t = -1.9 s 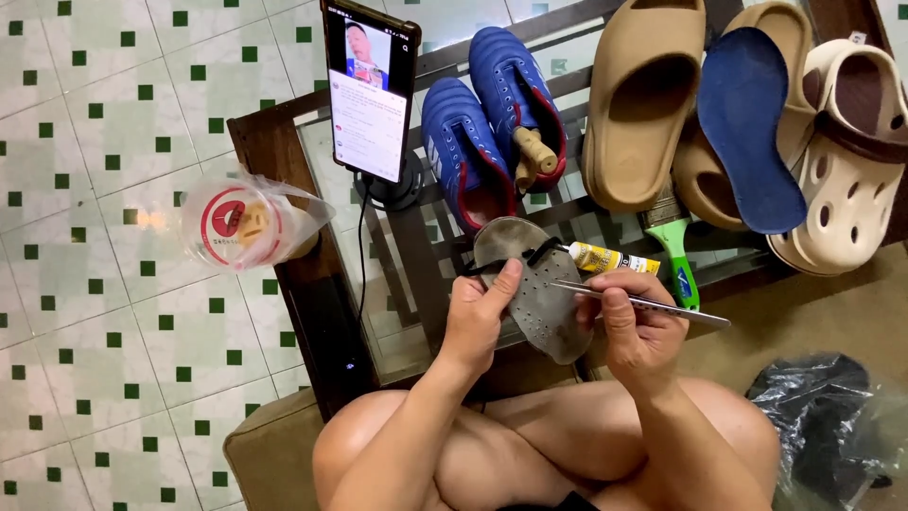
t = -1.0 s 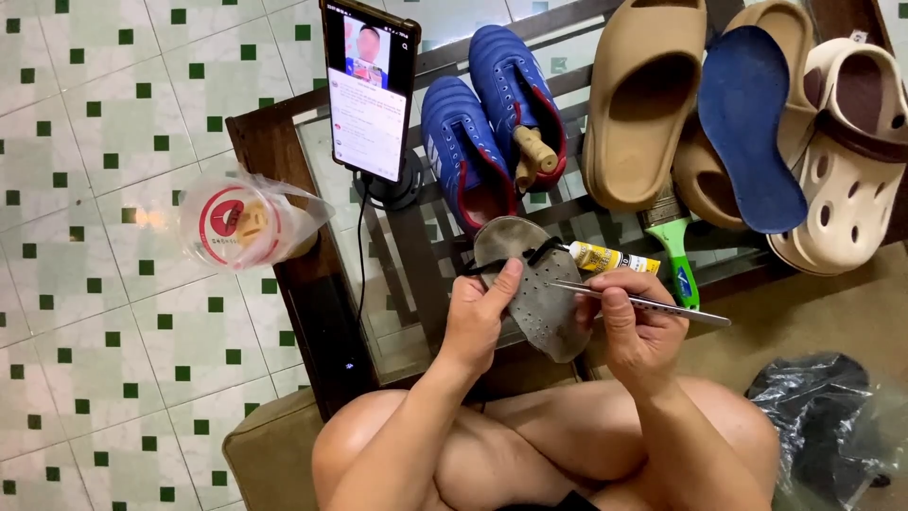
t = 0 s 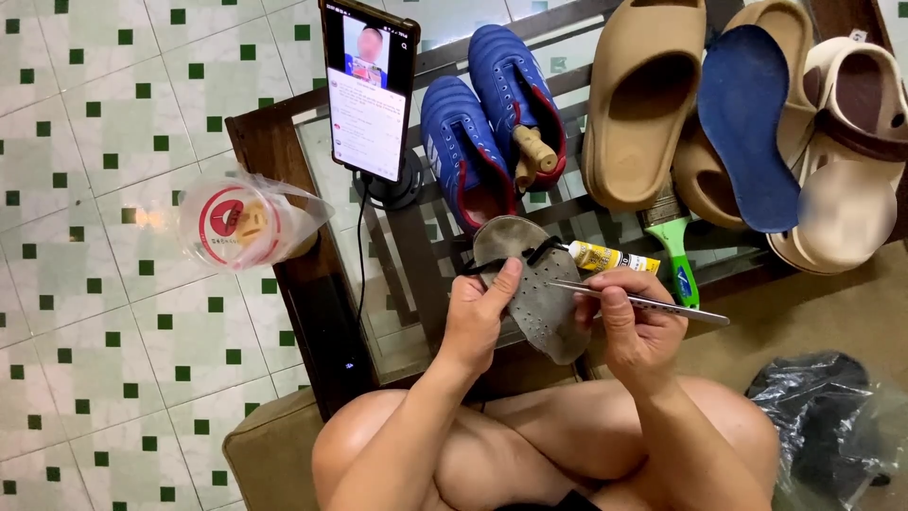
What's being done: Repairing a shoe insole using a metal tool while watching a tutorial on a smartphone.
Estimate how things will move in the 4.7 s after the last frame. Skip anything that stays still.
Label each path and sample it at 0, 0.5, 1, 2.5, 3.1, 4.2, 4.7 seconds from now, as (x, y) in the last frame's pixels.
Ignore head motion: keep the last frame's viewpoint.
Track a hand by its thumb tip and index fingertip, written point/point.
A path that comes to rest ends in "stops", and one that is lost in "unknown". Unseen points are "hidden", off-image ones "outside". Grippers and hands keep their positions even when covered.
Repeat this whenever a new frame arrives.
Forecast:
left hand: (528, 245)/(505, 311) (526, 246)/(507, 312) (522, 258)/(506, 318) (532, 253)/(518, 307) (533, 259)/(524, 303) (541, 281)/(543, 280) (545, 277)/(545, 277)

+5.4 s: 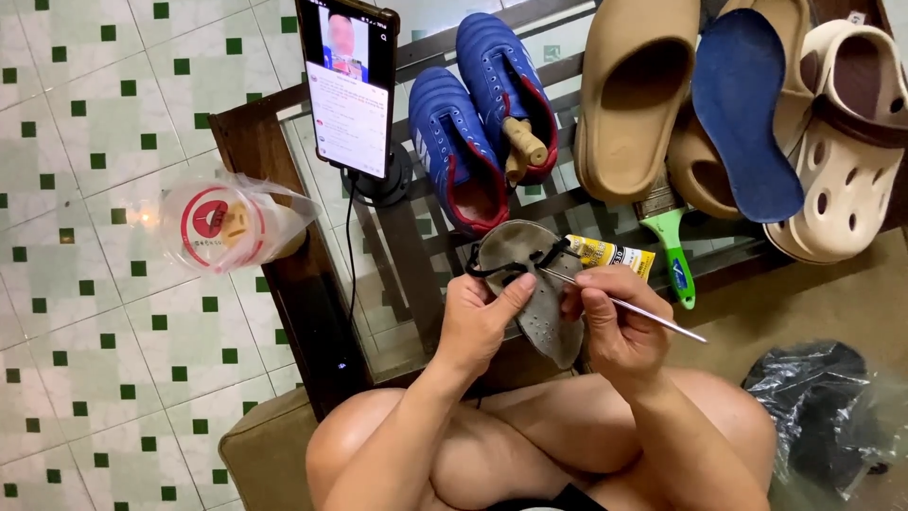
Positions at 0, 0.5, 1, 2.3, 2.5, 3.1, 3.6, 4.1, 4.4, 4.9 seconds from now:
left hand: (540, 275)/(540, 271) (536, 285)/(538, 274) (535, 278)/(538, 278) (536, 269)/(540, 277) (536, 267)/(534, 289) (540, 269)/(540, 293) (538, 275)/(541, 277) stops
right hand: (589, 290)/(575, 282) (575, 292)/(565, 284) (602, 288)/(589, 276) (605, 282)/(592, 274) (612, 282)/(597, 273) (600, 284)/(586, 275) (587, 286)/(574, 280) (610, 288)/(595, 276) (609, 286)/(595, 274) (594, 288)/(580, 282)

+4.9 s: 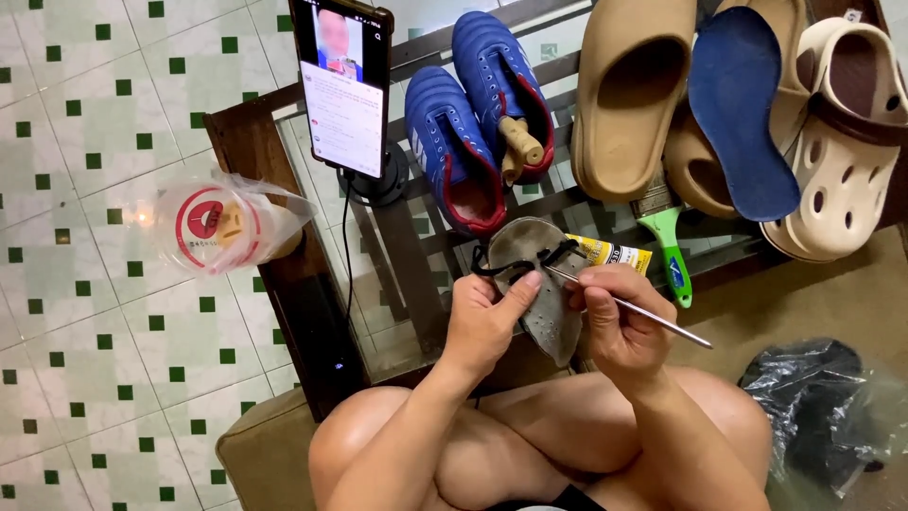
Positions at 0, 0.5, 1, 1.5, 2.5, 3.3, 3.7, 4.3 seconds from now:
right hand: (592, 287)/(578, 281) (595, 286)/(581, 280) (601, 285)/(587, 276) (583, 289)/(572, 281) (601, 290)/(586, 284) (617, 283)/(601, 277) (613, 284)/(598, 278) (588, 291)/(576, 285)

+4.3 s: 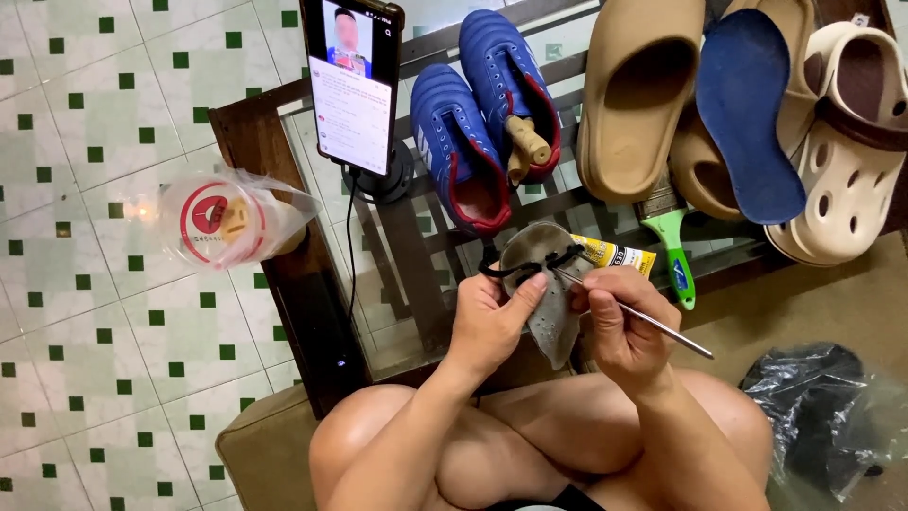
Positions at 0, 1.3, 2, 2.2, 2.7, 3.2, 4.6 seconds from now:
long metal tweezers: (634, 312) (640, 306) (635, 310) (631, 314) (640, 314) (639, 309) (629, 292)
left hand: (543, 279)/(547, 271) (541, 281)/(544, 275) (546, 273)/(545, 289) (541, 276)/(544, 284) (539, 281)/(542, 282) (544, 276)/(545, 275) (541, 270)/(539, 266)
right hand: (594, 291)/(581, 285) (610, 289)/(595, 283) (610, 294)/(591, 284) (600, 298)/(585, 288) (617, 299)/(597, 285) (616, 292)/(598, 282) (593, 299)/(575, 304)

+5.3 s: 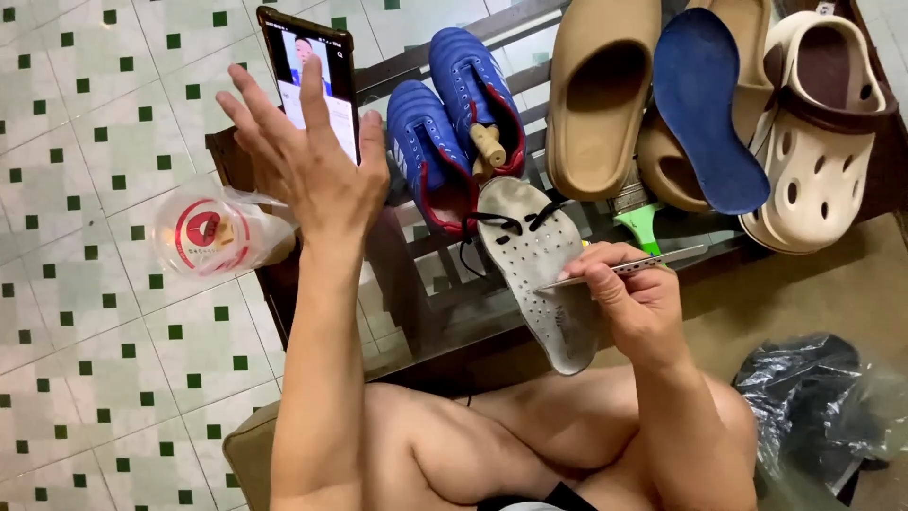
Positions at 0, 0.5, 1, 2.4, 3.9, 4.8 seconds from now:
gray perforated insole with black lace: (541, 275) (541, 275) (541, 275) (505, 288) (505, 303) (510, 308)
long metal tweezers: (621, 270) (619, 271) (628, 268) (599, 291) (583, 296) (589, 294)
left hand: (374, 111)/(311, 51) (378, 161)/(316, 127) (431, 227)/(441, 212) (496, 276)/(489, 263) (503, 292)/(500, 289) (506, 294)/(500, 290)
right hand: (591, 271)/(577, 273) (589, 272)/(576, 285) (601, 262)/(583, 275) (566, 286)/(552, 275) (551, 287)/(537, 282) (558, 287)/(545, 284)

